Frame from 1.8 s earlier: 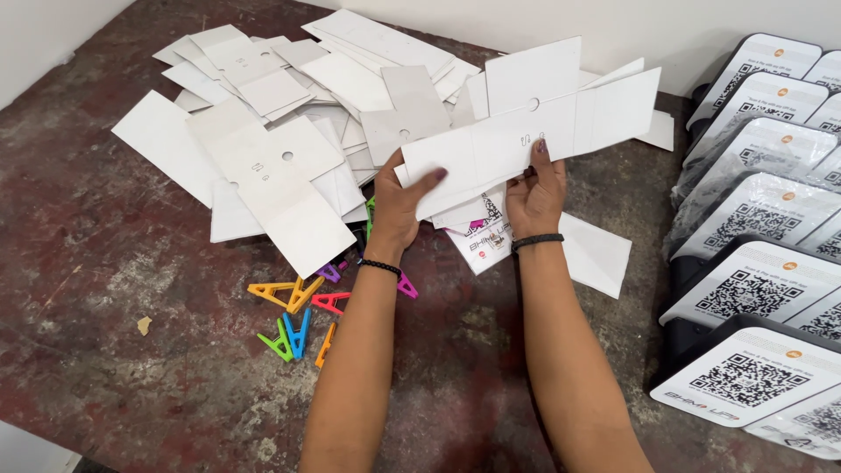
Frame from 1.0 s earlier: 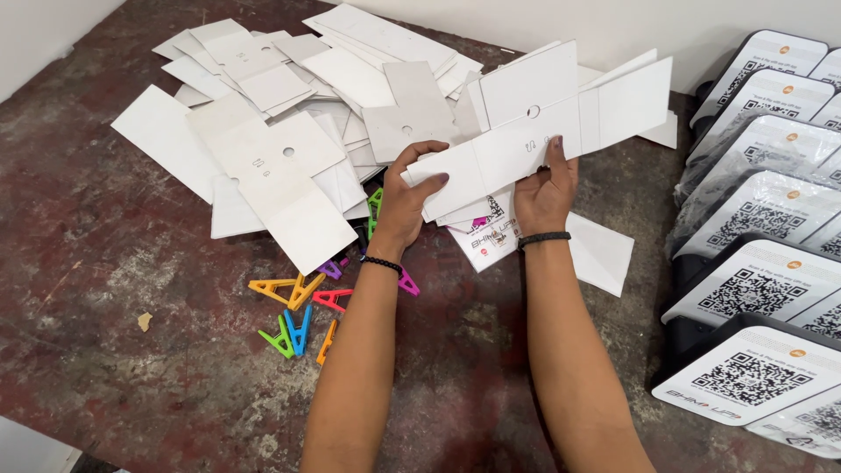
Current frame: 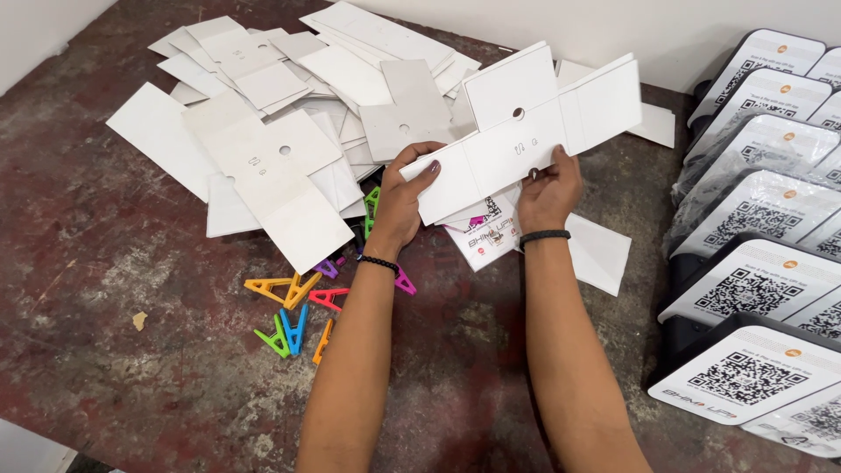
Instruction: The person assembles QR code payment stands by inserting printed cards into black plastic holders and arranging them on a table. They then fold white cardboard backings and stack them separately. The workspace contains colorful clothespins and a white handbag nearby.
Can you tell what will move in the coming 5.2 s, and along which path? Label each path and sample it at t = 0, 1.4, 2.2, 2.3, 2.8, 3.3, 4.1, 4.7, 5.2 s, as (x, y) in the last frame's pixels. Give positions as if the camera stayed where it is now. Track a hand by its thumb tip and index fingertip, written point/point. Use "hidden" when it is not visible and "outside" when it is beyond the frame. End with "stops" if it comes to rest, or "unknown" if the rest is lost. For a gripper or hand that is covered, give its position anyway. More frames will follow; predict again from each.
bunch of white T-shaped cardboard backings: (522, 139) (611, 59) (597, 71) (596, 73) (592, 80) (589, 81) (587, 80) (586, 89) (586, 89)
left hand: (440, 164)/(444, 150) (531, 69)/(500, 60) (526, 65)/(527, 62) (529, 68)/(530, 67) (537, 81)/(541, 79) (544, 88)/(537, 88) (550, 103)/(547, 90) (553, 96)/(544, 87) (429, 179)/(412, 158)
right hand: (561, 145)/(554, 144) (639, 78)/(631, 85) (618, 95)/(618, 96) (621, 94)/(619, 97) (617, 103)/(615, 102) (614, 96)/(607, 110) (606, 112)/(606, 106) (581, 112)/(588, 103) (445, 172)/(479, 137)

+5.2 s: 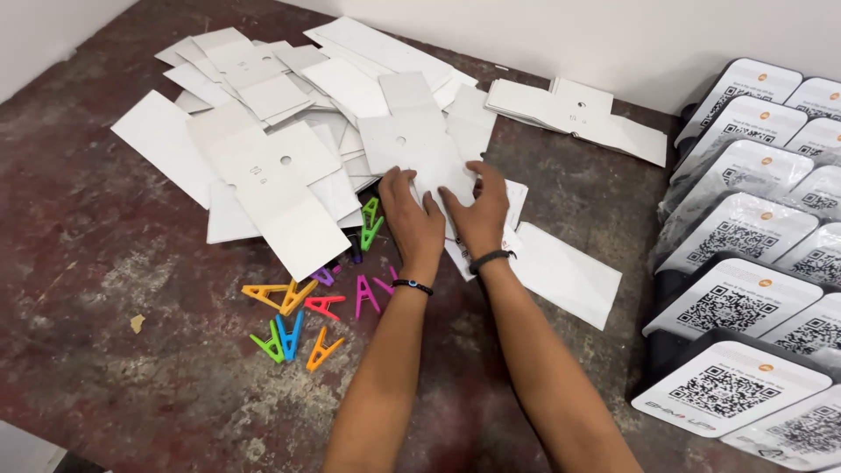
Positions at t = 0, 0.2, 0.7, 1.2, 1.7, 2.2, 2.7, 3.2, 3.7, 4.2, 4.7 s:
bunch of plain white T-shaped cardboard backings: (424, 139) (432, 141) (463, 112) (479, 116) (486, 114) (463, 111) (536, 150) (550, 143) (547, 145) (544, 150) (593, 110)
left hand: (427, 194)/(411, 173) (409, 187)/(397, 173) (406, 174)/(408, 158) (475, 192)/(465, 166) (460, 179)/(442, 142) (471, 190)/(450, 146) (493, 216)/(488, 172) (472, 192)/(468, 174) (456, 181)/(452, 166) (456, 186)/(452, 170) (515, 123)/(505, 109)
right hand: (442, 188)/(476, 156) (462, 185)/(505, 153) (497, 180)/(495, 152) (510, 168)/(501, 154) (524, 161)/(523, 143) (500, 170)/(493, 165) (557, 156)/(545, 150) (562, 157)/(569, 147) (574, 157)/(568, 162) (581, 165)/(570, 168) (619, 125)/(610, 129)

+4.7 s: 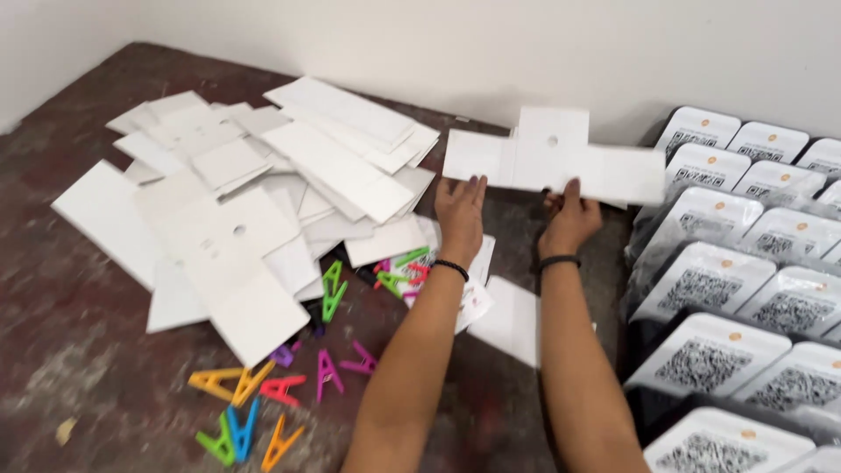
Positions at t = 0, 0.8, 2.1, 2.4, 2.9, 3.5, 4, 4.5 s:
bunch of plain white T-shaped cardboard backings: (551, 162) (540, 169) (539, 161) stops
left hand: (475, 180)/(465, 166) (496, 181)/(465, 154) (489, 175)/(466, 165) (485, 178)/(466, 161) (488, 174)/(466, 164) (466, 182)/(444, 158) stops
right hand: (575, 177)/(567, 180) (564, 188)/(550, 193) (556, 208)/(580, 187) (552, 211)/(569, 189) (548, 207)/(558, 190) (540, 206)/(538, 195) stops

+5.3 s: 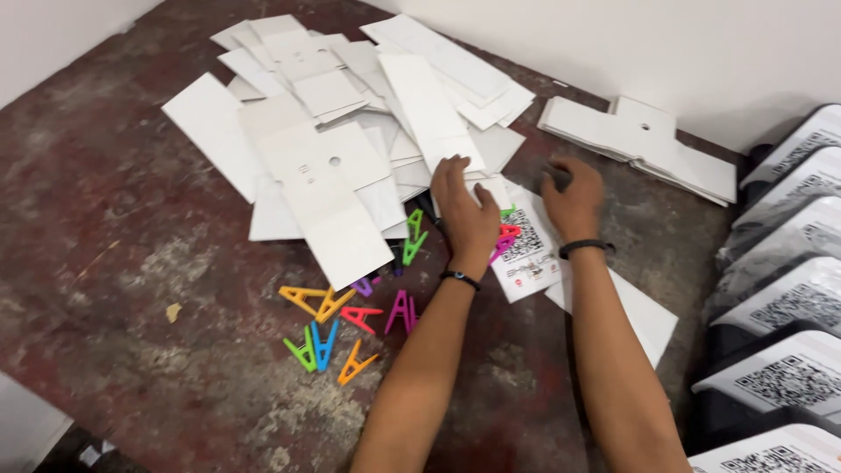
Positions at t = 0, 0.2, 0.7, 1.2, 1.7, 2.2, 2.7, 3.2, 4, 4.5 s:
cream T-shaped cardboard backing with markings: (309, 176) (309, 176) (301, 181) (413, 124) (464, 126) (574, 156) (594, 184) (552, 149) (507, 169) (501, 144)
bunch of marked white T-shaped cardboard backings: (302, 60) (302, 60) (302, 60) (302, 60) (307, 79) (325, 131) (367, 155) stops
white rectangular cardboard strip: (430, 112) (417, 111) (494, 113) stops
left hand: (477, 189)/(466, 159) (469, 189)/(456, 157) (437, 193)/(411, 177) (407, 142)/(395, 123) (348, 120)/(343, 117) (443, 73)/(449, 56) (511, 289)/(501, 262) (474, 237)/(413, 204) (498, 214)/(479, 193) (497, 182)/(498, 169)
right hand: (549, 175)/(558, 162) (473, 157)/(480, 138) (307, 272)/(312, 170) (463, 167)/(460, 136) (520, 183)/(504, 164) (623, 224)/(580, 191) (626, 246)/(584, 203) (518, 266)/(530, 222) (511, 260)/(529, 220) (548, 229)/(579, 206)

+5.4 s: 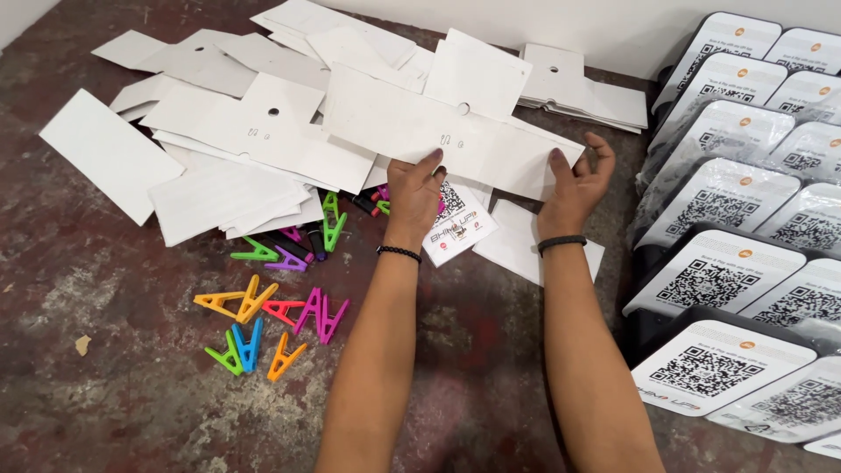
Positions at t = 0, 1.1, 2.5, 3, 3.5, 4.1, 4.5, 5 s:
cream T-shaped cardboard backing with markings: (453, 135) (475, 119) (493, 125) (492, 124) (495, 127) (565, 56) (555, 72) (556, 74)
left hand: (438, 151)/(437, 147) (450, 153)/(451, 151) (463, 150)/(469, 146) (462, 147)/(471, 146) (467, 151)/(476, 147) (493, 90)/(484, 71) (503, 94)/(479, 78) (508, 98)/(482, 81)
right hand: (550, 152)/(585, 135) (581, 147)/(592, 139) (590, 143)/(582, 136) (570, 149)/(567, 142) (556, 151)/(557, 148) (618, 88)/(615, 87) (613, 102)/(604, 108) (603, 110)/(597, 108)

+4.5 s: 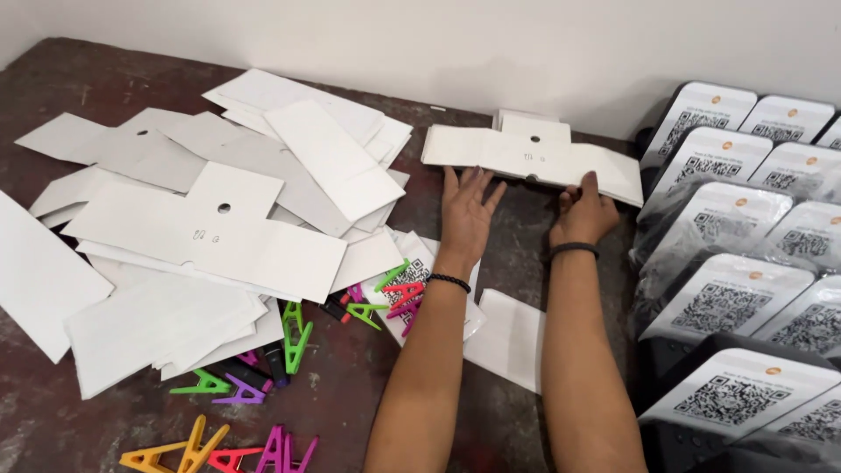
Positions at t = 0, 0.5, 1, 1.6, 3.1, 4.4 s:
cream T-shaped cardboard backing with markings: (532, 152) (533, 155) (535, 153) (531, 151) (522, 154) (508, 192)
bunch of marked white T-shaped cardboard backings: (209, 236) (209, 236) (209, 236) (209, 236) (209, 236) (289, 182)
left hand: (478, 176)/(453, 154) (483, 180)/(456, 158) (474, 177)/(476, 165) (472, 177)/(450, 165) (441, 177)/(427, 160) (294, 296)/(270, 267)
right hand: (595, 174)/(587, 179) (586, 182)/(579, 179) (588, 182)/(587, 187) (592, 191)/(621, 190) (528, 186)/(524, 178) (413, 253)/(415, 247)

